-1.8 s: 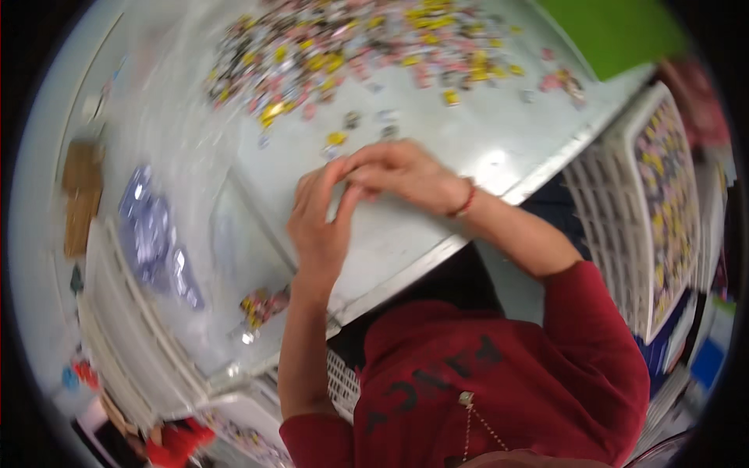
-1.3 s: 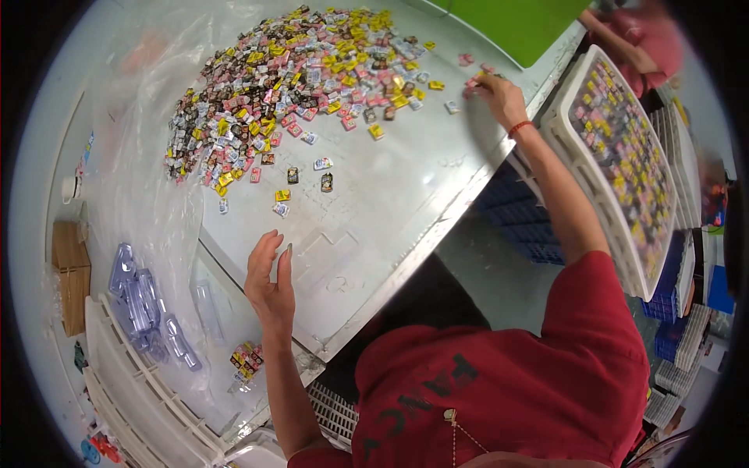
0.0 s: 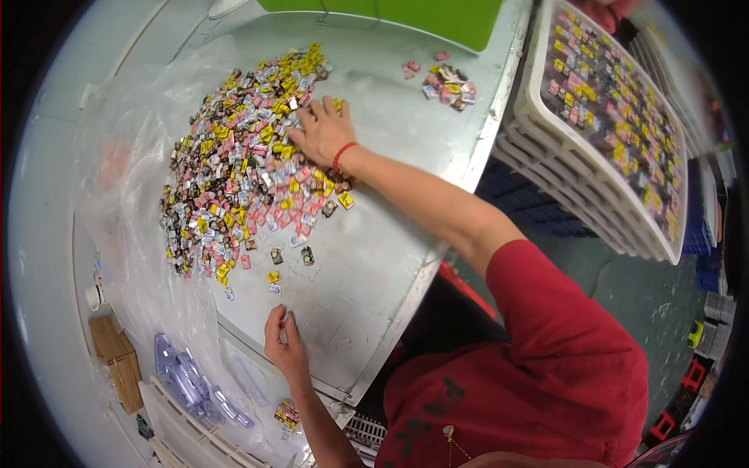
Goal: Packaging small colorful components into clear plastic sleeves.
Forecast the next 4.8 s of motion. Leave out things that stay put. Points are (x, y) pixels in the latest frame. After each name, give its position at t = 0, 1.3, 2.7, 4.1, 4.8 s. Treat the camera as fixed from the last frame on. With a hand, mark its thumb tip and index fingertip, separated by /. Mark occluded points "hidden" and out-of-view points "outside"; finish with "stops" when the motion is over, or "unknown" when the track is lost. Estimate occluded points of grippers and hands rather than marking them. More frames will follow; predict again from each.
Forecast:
small yellow packet: (274, 276) (274, 276) (285, 286) (278, 295) (278, 295)
small black packet: (276, 256) (276, 256) (282, 288) hidden (270, 311)
small black packet: (307, 255) (303, 259) (301, 260) (334, 262) hidden
left hand: (286, 318)/(278, 309) (287, 294)/(266, 284) (295, 287)/(281, 276) (339, 266)/(329, 259) (330, 277)/(331, 262)
right hand: (289, 132)/(301, 110) (311, 260)/(298, 250) (310, 259)/(283, 246) (317, 236)/(302, 232) (324, 236)/(314, 235)

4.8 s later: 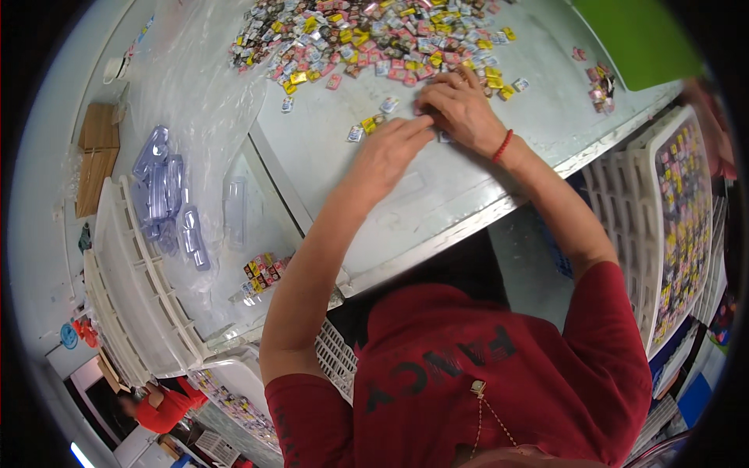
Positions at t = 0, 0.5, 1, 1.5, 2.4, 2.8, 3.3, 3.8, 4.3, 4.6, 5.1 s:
small black packet: hidden hidden (340, 131) hidden hidden (348, 143) (348, 143) (348, 143) (353, 143) (352, 143) hidden
small pink packet: hidden hidden hidden hidden hidden hidden hidden (321, 119) (341, 148) (344, 154) hidden
left hand: (413, 149)/(426, 136) (419, 151)/(429, 137) (352, 143)/(342, 120) (367, 148)/(362, 121) (408, 124)/(403, 99) (418, 85)/(412, 72) (409, 78)/(410, 76) (334, 120)/(326, 109) (354, 161)/(342, 134) (368, 157)/(353, 121) (378, 146)/(364, 111)
right hand: (431, 111)/(425, 104) (426, 111)/(425, 102) (420, 107)/(403, 86) (426, 109)/(411, 93) (452, 104)/(445, 87) (451, 99)/(449, 82) (434, 109)/(431, 94) (415, 126)/(400, 107) (432, 95)/(423, 76) (437, 116)/(434, 99) (408, 113)/(409, 99)

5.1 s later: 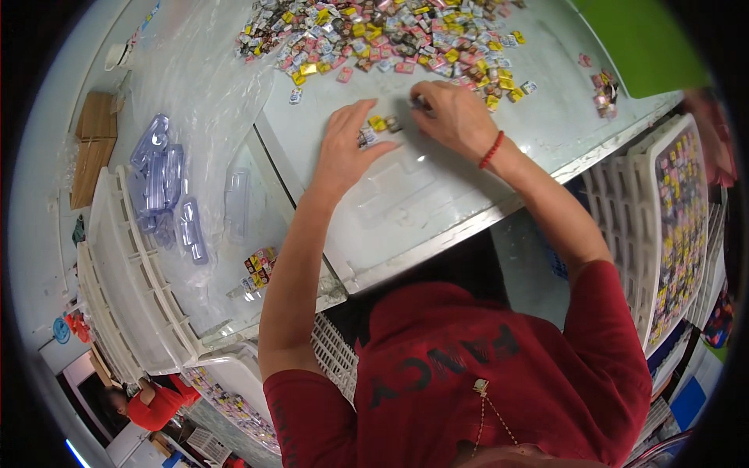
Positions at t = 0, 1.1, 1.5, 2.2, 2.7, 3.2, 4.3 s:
small yellow packet: (377, 123) (377, 118) (381, 130) (392, 194) (393, 193) (410, 191) (410, 191)
small pale blue packet: (366, 136) (370, 125) (373, 135) (383, 200) (385, 197) (399, 198) (399, 198)
left hand: (386, 142)/(373, 106) (368, 139)/(361, 115) (370, 144)/(367, 124) (382, 205)/(378, 187) (390, 203)/(384, 190) (398, 220)/(390, 188) (410, 218)/(403, 183)
right hand: (417, 110)/(419, 96) (394, 124)/(378, 105) (390, 132)/(383, 116) (407, 188)/(394, 173) (414, 198)/(404, 175) (418, 222)/(414, 183) (420, 228)/(419, 183)

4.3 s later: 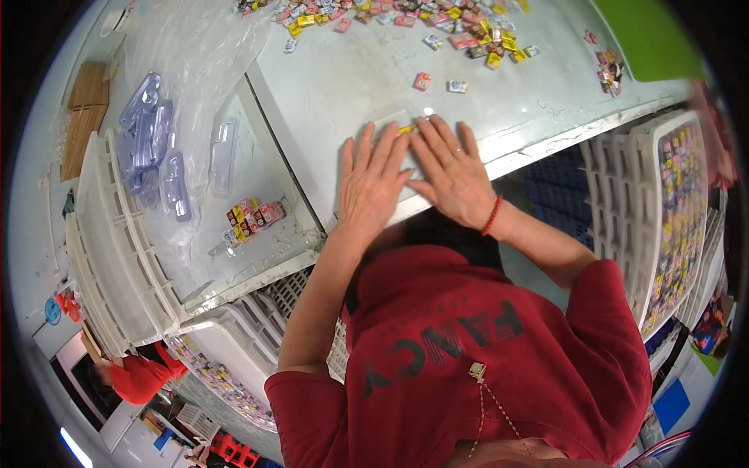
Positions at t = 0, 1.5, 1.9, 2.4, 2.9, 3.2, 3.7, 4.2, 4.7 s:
small pink packet: (423, 81) (420, 79) (425, 101) (431, 131) stops
left hand: (403, 173)/(397, 134) (376, 172)/(342, 126) (430, 172)/(435, 131) (416, 158)/(420, 135) (416, 160)/(419, 136) (414, 136)/(414, 112) (420, 82)/(428, 65) (427, 97)/(437, 79) (433, 84)/(431, 66)
right hand: (413, 182)/(414, 134) (427, 84)/(425, 68) (432, 80)/(429, 67) (443, 137)/(436, 123) (433, 168)/(428, 134) (474, 94)/(476, 64) (475, 74)/(471, 52) (467, 87)/(469, 72) (467, 88)/(469, 70)

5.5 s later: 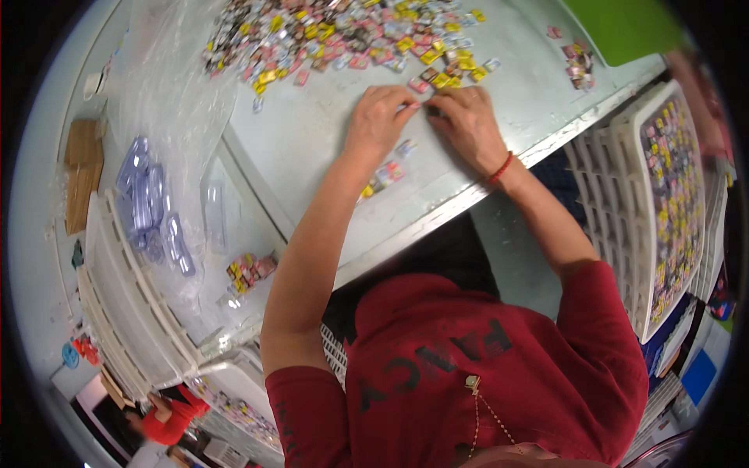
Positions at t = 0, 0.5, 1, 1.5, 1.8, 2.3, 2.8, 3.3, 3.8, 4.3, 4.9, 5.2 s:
clear plastic blister sleeve: (374, 184) (374, 184) (374, 184) (374, 184) (374, 184) (374, 184) (355, 185) (248, 265) (240, 277) (247, 265) (244, 252) (236, 263)
stack of filled blister sleeves: (248, 274) (248, 274) (248, 274) (248, 274) (248, 274) (248, 274) (248, 274) (248, 274) (245, 274) (251, 263) (249, 250) (240, 259)
small yellow packet: (367, 191) (367, 191) (367, 191) (367, 191) (367, 191) (367, 191) (349, 196) (241, 277) hidden hidden hidden hidden
small pale blue packet: (356, 195) (356, 195) (356, 195) (356, 195) (356, 195) (356, 195) (334, 205) (233, 286) hidden hidden hidden hidden
small black packet: (378, 182) (378, 182) (378, 182) (378, 182) (378, 182) (378, 182) (359, 194) (244, 277) hidden hidden hidden hidden
small black packet: (347, 201) (347, 201) (347, 201) (347, 201) (347, 201) (347, 201) (324, 209) (229, 288) hidden hidden hidden hidden
small pink packet: (337, 208) (337, 208) (337, 208) (337, 208) (337, 208) (337, 208) (312, 215) (224, 293) hidden hidden hidden hidden
small pink packet: (394, 171) (394, 171) (394, 171) (394, 171) (394, 171) (394, 171) (390, 179) (265, 257) hidden hidden hidden hidden
left hand: (412, 107)/(408, 98) (341, 156)/(332, 149) (357, 178)/(351, 170) (352, 188)/(358, 175) (374, 205)/(363, 173) (314, 212)/(310, 200) (316, 214)/(317, 203) (225, 281)/(231, 274) (233, 298)/(242, 287) (257, 287)/(265, 267) (254, 265)/(255, 249) (244, 270)/(250, 257)
right hand: (437, 118)/(433, 101) (401, 140)/(393, 126) (378, 171)/(368, 158) (381, 178)/(370, 169) (387, 189)/(371, 171) (418, 161)/(412, 140) (400, 166)/(390, 145) (272, 239)/(268, 226) (274, 277)/(219, 257) (273, 258)/(223, 240) (264, 254)/(227, 224) (264, 256)/(222, 231)

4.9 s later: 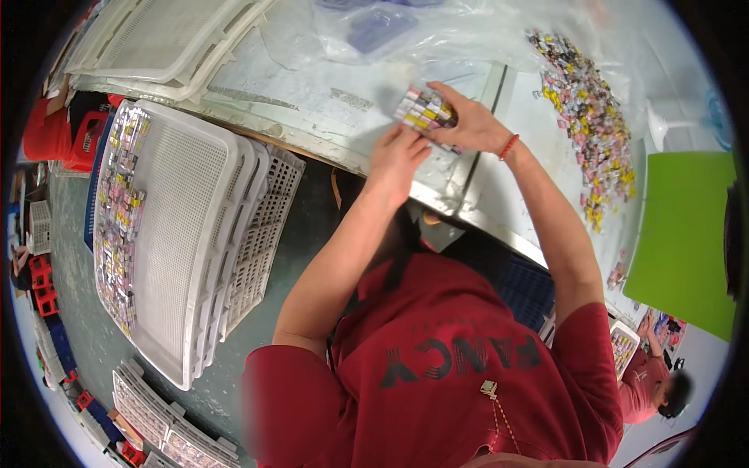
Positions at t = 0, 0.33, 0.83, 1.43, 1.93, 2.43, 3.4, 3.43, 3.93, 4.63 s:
clear plastic blister sleeve: (426, 112) (420, 107) (312, 138) (177, 173) (160, 142) (165, 132) hidden hidden hidden hidden
stack of filled blister sleeves: (424, 116) (420, 110) (320, 135) (181, 171) (163, 142) (167, 133) hidden hidden hidden hidden
left hand: (414, 126)/(417, 121) (424, 119)/(425, 120) (319, 133)/(322, 127) (167, 179)/(176, 176) (148, 149)/(157, 147) (143, 141)/(158, 139) (151, 141)/(137, 150) (150, 138)/(135, 149) (379, 50)/(370, 39) (355, 27)/(351, 26)
right hand: (431, 134)/(431, 84) (429, 134)/(432, 82) (339, 159)/(317, 86) (344, 153)/(336, 99) (357, 163)/(352, 125) (357, 164)/(354, 124) (341, 173)/(343, 127) (347, 173)/(350, 127) (392, 170)/(402, 134) (431, 192)/(448, 163)

